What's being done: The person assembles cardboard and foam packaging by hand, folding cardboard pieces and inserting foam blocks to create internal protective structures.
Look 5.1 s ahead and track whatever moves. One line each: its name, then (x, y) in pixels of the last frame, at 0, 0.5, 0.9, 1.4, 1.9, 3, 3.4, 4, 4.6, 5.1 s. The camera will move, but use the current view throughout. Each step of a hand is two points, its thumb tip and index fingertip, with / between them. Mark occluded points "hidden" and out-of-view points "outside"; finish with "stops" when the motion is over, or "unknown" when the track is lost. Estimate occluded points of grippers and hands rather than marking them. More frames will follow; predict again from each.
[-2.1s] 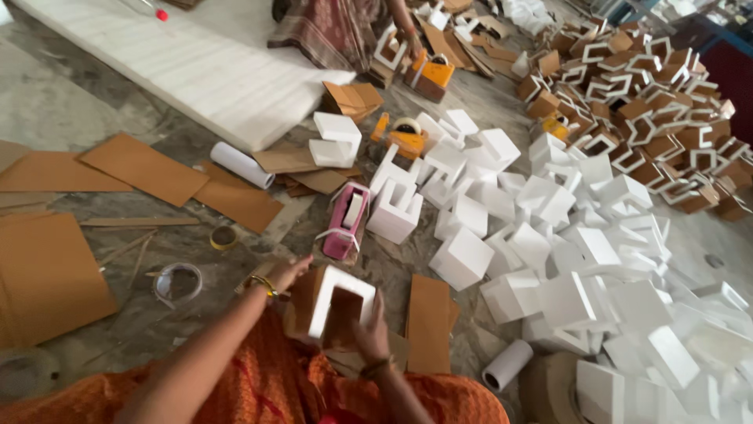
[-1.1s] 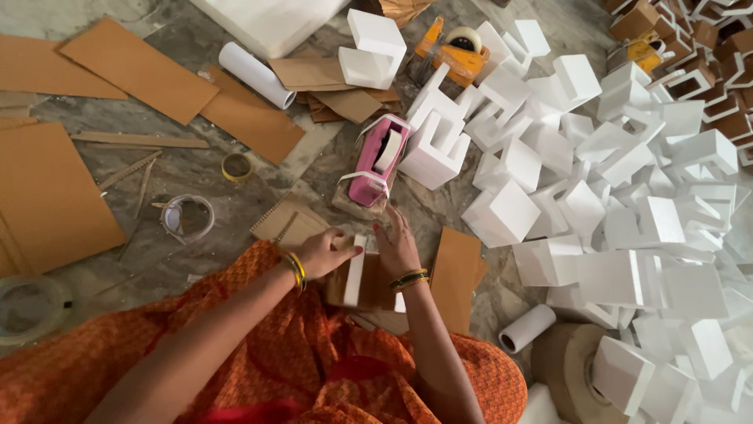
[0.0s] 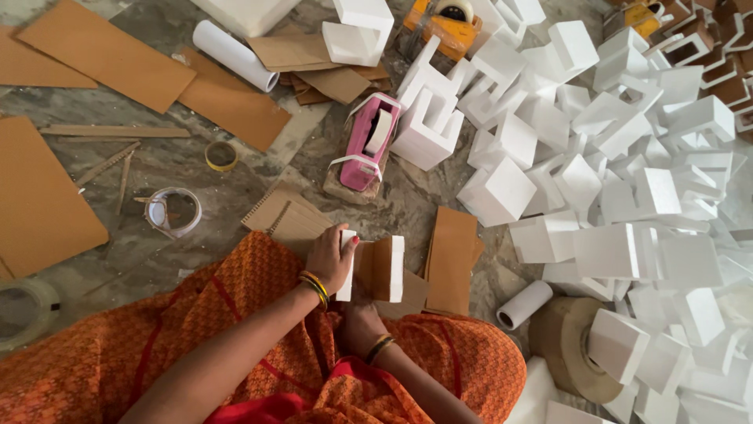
cardboard-covered U-shaped foam block: (369, 267) (374, 266) (375, 268) (375, 278) (360, 272) (417, 231) (382, 257) (335, 286) (335, 295) (336, 293)
left hand: (356, 240)/(345, 225) (357, 240)/(348, 226) (360, 242)/(351, 228) (361, 227)/(358, 227) (342, 212)/(350, 234) (382, 232)/(369, 212) (361, 230)/(358, 224) (354, 245)/(349, 240) (355, 256)/(359, 241) (350, 259)/(358, 242)
right hand: (337, 313)/(336, 289) (355, 244)/(360, 227) (362, 282)/(369, 250) (395, 238)/(405, 219) (377, 238)/(385, 213) (419, 260)/(441, 252) (425, 268)/(457, 240) (371, 270)/(377, 234) (363, 267)/(369, 236) (364, 267)/(370, 236)

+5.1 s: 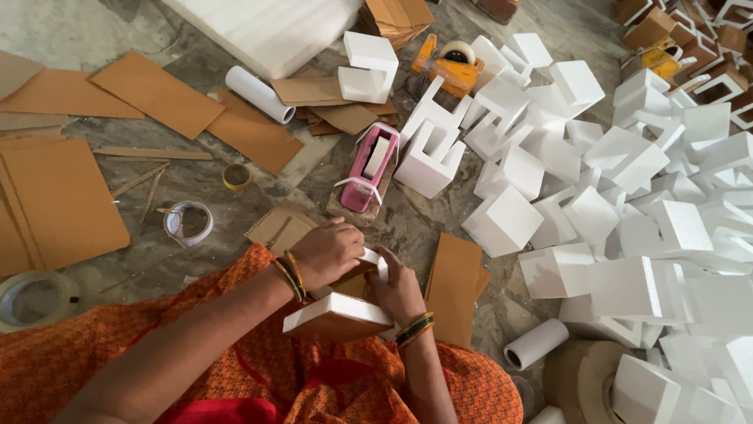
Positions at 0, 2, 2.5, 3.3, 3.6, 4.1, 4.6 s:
cardboard-covered U-shaped foam block: (341, 297) hidden (338, 294) (359, 254) (368, 243) (396, 240) (364, 238)
left hand: (355, 264)/(363, 249) (320, 240)/(325, 228) (365, 261)/(365, 247) (334, 184)/(333, 176) (348, 231)/(349, 189) (379, 266)/(367, 241) (369, 278)/(370, 241)
right hand: (369, 273)/(376, 246) (281, 233)/(279, 205) (358, 269)/(360, 238) (390, 255)/(398, 234) (392, 251)/(386, 241) (404, 251)/(393, 241) (387, 250)/(396, 234)

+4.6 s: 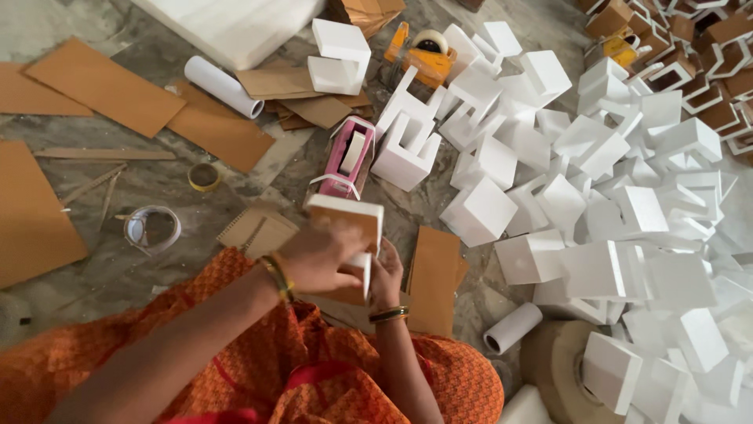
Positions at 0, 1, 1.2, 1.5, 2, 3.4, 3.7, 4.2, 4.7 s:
cardboard-covered U-shaped foam block: (347, 241) outside hidden hidden hidden hidden hidden hidden hidden
white U-shaped foam block: hidden outside outside outside outside (357, 289) (360, 285) (372, 296) (349, 262)
long tan cardboard strip: (335, 304) (335, 304) (335, 304) (335, 304) (335, 304) (335, 304) (335, 304) (329, 270) (322, 253)
left hand: (357, 286)/(356, 247) (337, 310)/(348, 282) (330, 305)/(342, 279) (339, 297)/(348, 266) (328, 300)/(343, 271) (283, 258)/(277, 235) (273, 262)/(267, 242) (284, 251)/(269, 235) (292, 210)/(280, 207)
right hand: (369, 251)/(378, 234) (543, 377)/(558, 395) outside outside outside (384, 274)/(390, 256) (387, 275)/(409, 250) (408, 302)/(429, 279) (386, 267)/(409, 245)

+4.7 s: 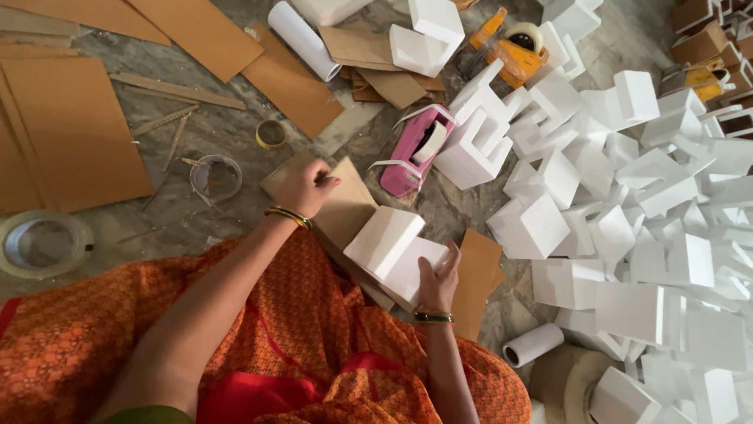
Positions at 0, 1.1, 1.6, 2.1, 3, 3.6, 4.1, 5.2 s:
long tan cardboard strip: (358, 230) (358, 250) (355, 254) (353, 228) (356, 251) (379, 264) (385, 259) (330, 208)
short orange-brown cardboard strip: (475, 283) (475, 283) (475, 283) (475, 283) (475, 283) (475, 283) (475, 283) (441, 244)
left hand: (338, 181)/(326, 175) (350, 231)/(347, 223) (355, 240)/(348, 227) (339, 216)/(329, 221) (378, 250)/(363, 193) (372, 249)/(365, 218) (386, 287)/(397, 217) (377, 293)/(402, 214)
right hand: (422, 260)/(449, 242) (423, 256)/(444, 241) (420, 254)/(448, 239) (427, 262)/(442, 242) (439, 253)/(439, 244) (454, 276)/(444, 273) (420, 276)/(421, 253) (413, 275)/(437, 249)

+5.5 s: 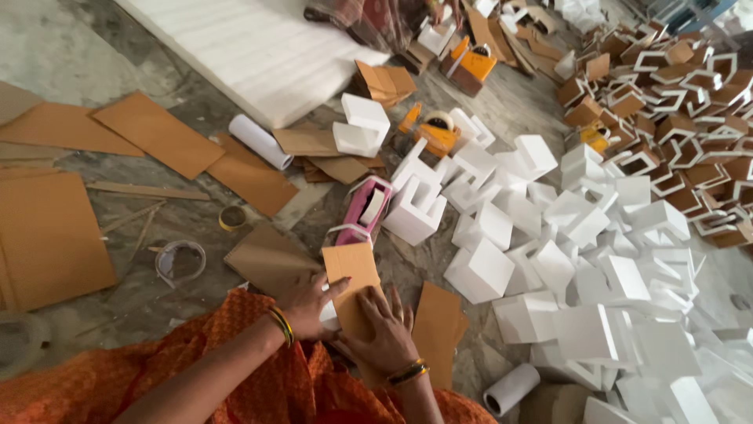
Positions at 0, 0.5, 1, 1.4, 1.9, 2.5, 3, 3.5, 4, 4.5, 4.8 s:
white U-shaped foam block: (333, 309) (331, 300) (339, 289) (337, 289) (336, 286) (334, 286) (337, 285) (321, 285) (316, 280) (328, 277) (332, 278)
long tan cardboard strip: (308, 289) (308, 289) (308, 289) (308, 289) (308, 289) (308, 289) (308, 289) (353, 271) (336, 259) (319, 263) (302, 290)
short orange-brown cardboard strip: (354, 290) (353, 293) (352, 293) (345, 284) (341, 280) (337, 284) (339, 283) (324, 276) (321, 280) (329, 276) (331, 278)
left hand: (340, 333)/(346, 278) (336, 331)/(338, 288) (339, 335)/(327, 279) (331, 341)/(346, 270) (334, 334)/(336, 263) (313, 325)/(331, 253) (315, 326)/(338, 253) (286, 302)/(336, 241) (337, 263)/(323, 238) (339, 260)/(334, 242) (343, 262)/(338, 243)
right hand: (343, 337)/(363, 289) (346, 318)/(353, 285) (343, 332)/(349, 307) (338, 313)/(343, 315) (328, 311)/(333, 315) (378, 279)/(361, 264) (371, 275)/(359, 273) (345, 278)/(349, 259) (332, 269)/(342, 251) (352, 267)/(361, 249) (368, 227)/(367, 229)

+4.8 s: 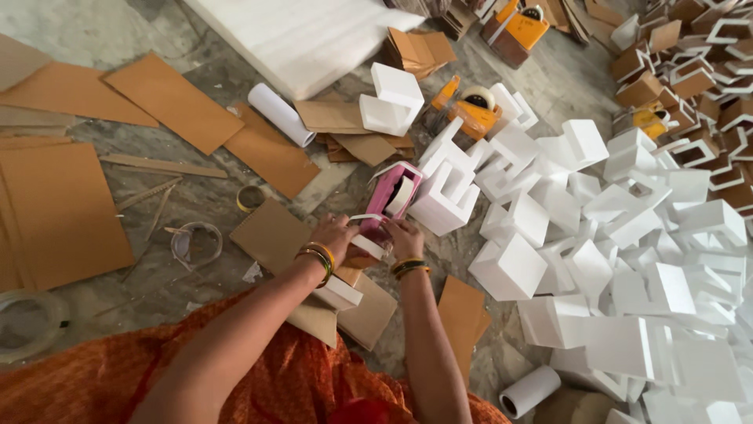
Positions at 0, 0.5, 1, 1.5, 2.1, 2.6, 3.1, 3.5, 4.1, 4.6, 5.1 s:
white U-shaped foam block: (351, 270) (351, 266) (347, 274) (346, 286) (346, 289) (342, 294) (341, 293) (343, 292) (343, 291) (346, 289) (337, 293)
long tan cardboard strip: (320, 316) (320, 308) (318, 316) (322, 322) (321, 325) (320, 344) (326, 344) (332, 342) (332, 343) (333, 342) (318, 348)
short orange-brown cardboard strip: (351, 272) (351, 265) (350, 274) (347, 286) (347, 288) (338, 293) (336, 291) (340, 291) (340, 289) (346, 291) (336, 294)
left hand: (363, 253)/(358, 233) (361, 248)/(362, 228) (359, 266)/(354, 235) (345, 254)/(353, 244) (339, 269)/(353, 246) (334, 269)/(342, 259) (334, 261)/(336, 254) (298, 208)/(285, 200) (375, 218)/(364, 215) (338, 276)/(321, 237) (321, 270)/(325, 231)
right hand: (390, 217)/(388, 219) (359, 273)/(360, 277) (361, 287)/(354, 277) (377, 236)/(375, 242) (371, 281)/(376, 257) (365, 285)/(373, 264) (352, 278)/(358, 257) stops

